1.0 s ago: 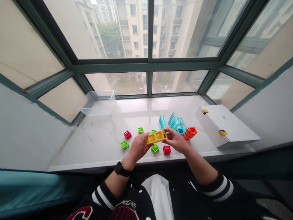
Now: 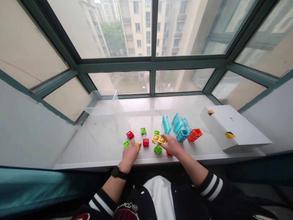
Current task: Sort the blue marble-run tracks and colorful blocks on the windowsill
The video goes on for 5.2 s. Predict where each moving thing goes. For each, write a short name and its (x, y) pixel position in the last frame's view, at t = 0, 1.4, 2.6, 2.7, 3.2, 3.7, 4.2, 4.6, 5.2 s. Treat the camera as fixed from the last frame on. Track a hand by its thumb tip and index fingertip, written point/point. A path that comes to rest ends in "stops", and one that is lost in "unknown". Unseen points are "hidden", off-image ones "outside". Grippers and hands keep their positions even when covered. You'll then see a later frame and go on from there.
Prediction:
yellow block: (137, 144) (140, 135) stops
yellow block: (156, 138) (154, 141) (120, 152) (116, 148) (121, 145) stops
yellow block: (162, 140) (161, 143) (151, 139) stops
blue block: (184, 133) (184, 133) (183, 133) (183, 132) (181, 131) (162, 139) (162, 140) (159, 142) (159, 142)
blue block: hidden hidden hidden hidden (176, 133) (148, 141) (127, 140) (133, 135) hidden
blue block: hidden hidden hidden hidden (173, 135) (145, 143) (124, 142) (129, 142) (135, 141)
left hand: (139, 143)/(135, 143) (153, 144)/(154, 135) (123, 152)/(122, 147) (120, 149)/(119, 145) (125, 144)/(123, 138) (148, 145)/(147, 138) (126, 144)/(124, 137) (133, 138)/(132, 134) (136, 128)/(134, 128)
right hand: (160, 144)/(160, 138) (159, 147)/(158, 140) (179, 132)/(178, 125) (182, 134)/(181, 125) (179, 135)/(177, 128) (163, 143)/(162, 135) (163, 143)/(163, 137) (170, 146)/(169, 140) (199, 136)/(201, 130)

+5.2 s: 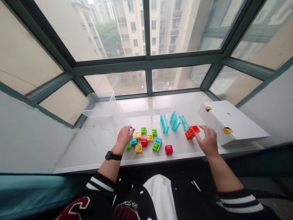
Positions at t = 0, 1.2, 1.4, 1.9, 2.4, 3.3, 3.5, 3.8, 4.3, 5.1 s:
red block: (168, 149) (168, 149) (168, 149) (168, 149) (167, 148) hidden hidden hidden (140, 143) (130, 144)
red block: (144, 142) (144, 142) (144, 142) (144, 142) (144, 142) (138, 139) (136, 141) (130, 143) (123, 144) (113, 145)
red block: (128, 136) (128, 136) (128, 136) (128, 136) (130, 134) (127, 137) (126, 139) (122, 140) hidden hidden
green block: (128, 147) (128, 147) (128, 147) (128, 147) hidden hidden hidden (121, 153) (110, 152) (101, 154)
green block: (144, 131) (144, 131) (144, 131) (144, 131) (144, 131) (137, 129) (135, 129) (132, 130) (127, 131) (118, 132)
green block: (154, 133) (154, 133) (154, 133) (154, 133) (154, 133) (147, 128) (145, 130) (141, 134) (136, 135) (127, 136)
green block: (156, 147) (156, 147) (156, 147) (156, 147) (156, 147) (147, 142) (145, 143) (140, 147) (133, 147) (123, 149)
yellow block: (119, 147) (119, 147) (119, 147) (119, 147) (119, 147) hidden hidden hidden (109, 146) (101, 148)
yellow block: (150, 138) (150, 138) (150, 138) (150, 138) (150, 138) (142, 133) (139, 135) (135, 137) (128, 138) (119, 139)
yellow block: (139, 149) (139, 149) (139, 149) (139, 149) (139, 149) (136, 147) (135, 150) (128, 153) (119, 153) (110, 155)
blue block: (158, 141) (158, 141) (158, 141) (158, 141) (158, 141) (149, 135) (146, 137) (141, 140) (135, 141) (125, 143)
blue block: hidden (134, 132) (134, 132) (134, 132) (134, 132) (130, 129) (127, 131) (124, 132) (119, 132) (111, 133)
blue block: (134, 141) (134, 141) (134, 141) (134, 141) (133, 142) (133, 142) (131, 145) (125, 147) (117, 148) (108, 149)
orange block: (189, 134) (148, 149) (149, 153) (148, 149) (148, 149) (142, 143) (139, 145) (133, 148) (124, 149) (116, 151)
orange block: (195, 130) (161, 135) (152, 127) (148, 131) (149, 131) (142, 128) (140, 129) (137, 132) (131, 133) (123, 134)
orange block: hidden (158, 135) (154, 135) (145, 136) (139, 137) (134, 135) (132, 136) (127, 139) (119, 139) (110, 141)
left hand: (133, 129)/(132, 129) (148, 152)/(147, 144) (150, 155)/(148, 147) (143, 146)/(141, 138) (136, 137)/(134, 131) (130, 139)/(128, 134) (129, 139)/(128, 137) (119, 142)/(122, 137) (143, 147)/(142, 138) (146, 137)/(145, 131)
right hand: (196, 133)/(198, 127) (158, 138)/(159, 131) (151, 131)/(153, 126) (148, 131)/(149, 127) (164, 147)/(163, 139) (148, 139)/(147, 130) (145, 140)/(144, 132) (141, 142)/(140, 136) (145, 135)/(141, 134) (163, 125)/(168, 119)

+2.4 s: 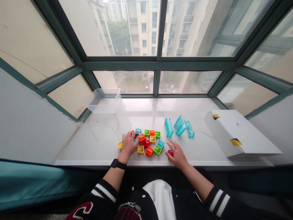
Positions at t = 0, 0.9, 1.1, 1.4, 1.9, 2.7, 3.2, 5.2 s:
red block: (170, 153) hidden hidden hidden (143, 144) (133, 144) stops
red block: (146, 144) (141, 140) (139, 141) (133, 143) (126, 143) (116, 143) stops
red block: (133, 134) (131, 136) (129, 138) (125, 139) hidden hidden hidden hidden
green block: hidden hidden hidden (123, 152) (113, 150) (103, 151) stops
green block: (147, 133) (141, 129) (138, 129) (135, 130) (130, 131) (121, 131) stops
green block: (158, 134) (151, 129) (149, 131) (145, 134) (140, 136) (130, 136) stops
green block: (157, 150) (151, 144) (148, 144) (143, 148) (137, 148) (125, 148) stops
yellow block: (120, 145) hidden hidden hidden (112, 143) (103, 144) stops
yellow block: (152, 139) (146, 134) (142, 136) (138, 138) (131, 138) (122, 138) stops
yellow block: (141, 149) (139, 148) (137, 150) (130, 153) (121, 152) (111, 153) stops
blue block: (161, 144) (152, 137) (149, 138) (144, 141) (138, 142) (127, 142) stops
blue block: (138, 131) (134, 129) (131, 131) (128, 131) (123, 131) (114, 131) stops
blue block: (136, 142) (135, 142) (133, 145) (127, 147) (119, 146) (110, 147) stops
orange block: (150, 152) (145, 145) (142, 146) (135, 148) (127, 148) (118, 149) stops
orange block: (152, 133) (146, 129) (144, 130) (140, 133) (135, 133) (126, 133) stops
orange block: (142, 138) (137, 135) (135, 136) (130, 138) (122, 138) (113, 138) stops
stack of straight blue tracks: (168, 127) (168, 127) (168, 127) (168, 127) (168, 127) (168, 126) (166, 126) (151, 140)
stack of curved blue tracks: (180, 125) (180, 125) (180, 125) (180, 125) (180, 125) (180, 125) (180, 125) (163, 138)
left hand: (140, 138)/(138, 131) (133, 138)/(132, 134) (132, 139)/(131, 136) (121, 140)/(125, 136) (146, 149)/(145, 140) (150, 139)/(149, 132) (166, 129)/(164, 126) unknown
right hand: (166, 152)/(167, 143) (151, 140)/(150, 132) (148, 142)/(147, 133) (143, 143)/(143, 137) (149, 137)/(145, 135) (167, 128)/(173, 123) (165, 130)/(166, 128) (163, 133)/(162, 131)

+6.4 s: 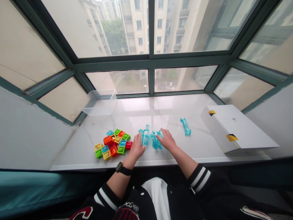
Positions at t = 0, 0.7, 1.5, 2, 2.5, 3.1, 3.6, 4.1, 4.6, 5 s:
stack of straight blue tracks: (146, 137) (148, 136) (140, 143) stops
wavy blue track: (186, 127) (178, 121) (146, 134) (146, 132) (148, 131) (150, 130) hidden hidden hidden hidden
left hand: (143, 146)/(141, 132) (146, 144)/(145, 132) (145, 138)/(140, 132) (147, 138)/(142, 129) (151, 139)/(144, 129) (152, 140)/(150, 128) (157, 147)/(155, 134) (153, 148)/(151, 132) (141, 144)/(141, 133) (140, 140)/(139, 132)
right hand: (158, 135)/(160, 128) (179, 128)/(181, 123) (151, 142)/(155, 140) (151, 139)/(153, 141) (155, 138)/(153, 141) (158, 142)/(162, 136) (155, 129)/(154, 123) (165, 116)/(169, 114) (152, 134)/(155, 126) (151, 140)/(154, 132)

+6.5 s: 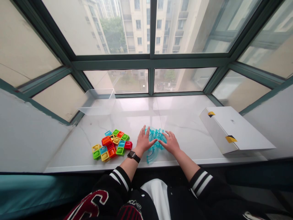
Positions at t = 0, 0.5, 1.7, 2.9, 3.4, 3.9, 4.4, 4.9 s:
stack of curved blue tracks: (156, 141) (154, 140) (154, 141) (145, 141) (149, 140) stops
left hand: (156, 139)/(149, 127) (153, 153)/(152, 135) (126, 147)/(127, 139) (137, 153)/(133, 141) (135, 152)/(132, 141) (131, 147)/(129, 138) (129, 144)/(128, 136) (131, 147)/(133, 141)
right hand: (160, 140)/(163, 133) (158, 140)/(160, 133) (170, 145)/(170, 139) (150, 142)/(149, 137) (161, 142)/(159, 136) (171, 150)/(170, 144) stops

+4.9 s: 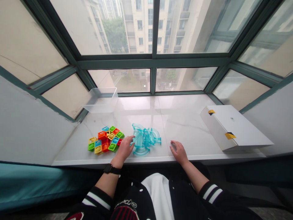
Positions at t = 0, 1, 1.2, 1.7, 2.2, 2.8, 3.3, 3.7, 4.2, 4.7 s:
straight blue track: (135, 138) (151, 132) (156, 132) (168, 130) (169, 127) (166, 127) stops
left hand: (133, 142)/(135, 137) (150, 133)/(154, 136) (155, 132)/(159, 136) (160, 136)/(166, 137) (136, 138)/(140, 137) (133, 141)/(134, 139) (134, 141)/(134, 140) (134, 142)/(134, 140) (134, 142)/(134, 141) (137, 145)/(135, 142)
right hand: (171, 146)/(170, 142) (159, 152)/(157, 143) (158, 150)/(157, 143) (170, 140)/(170, 134) (169, 133)/(169, 130) (167, 136)/(166, 133) (166, 137)/(165, 132) (166, 137)/(165, 132) (167, 137)/(165, 133) (171, 138)/(170, 133)

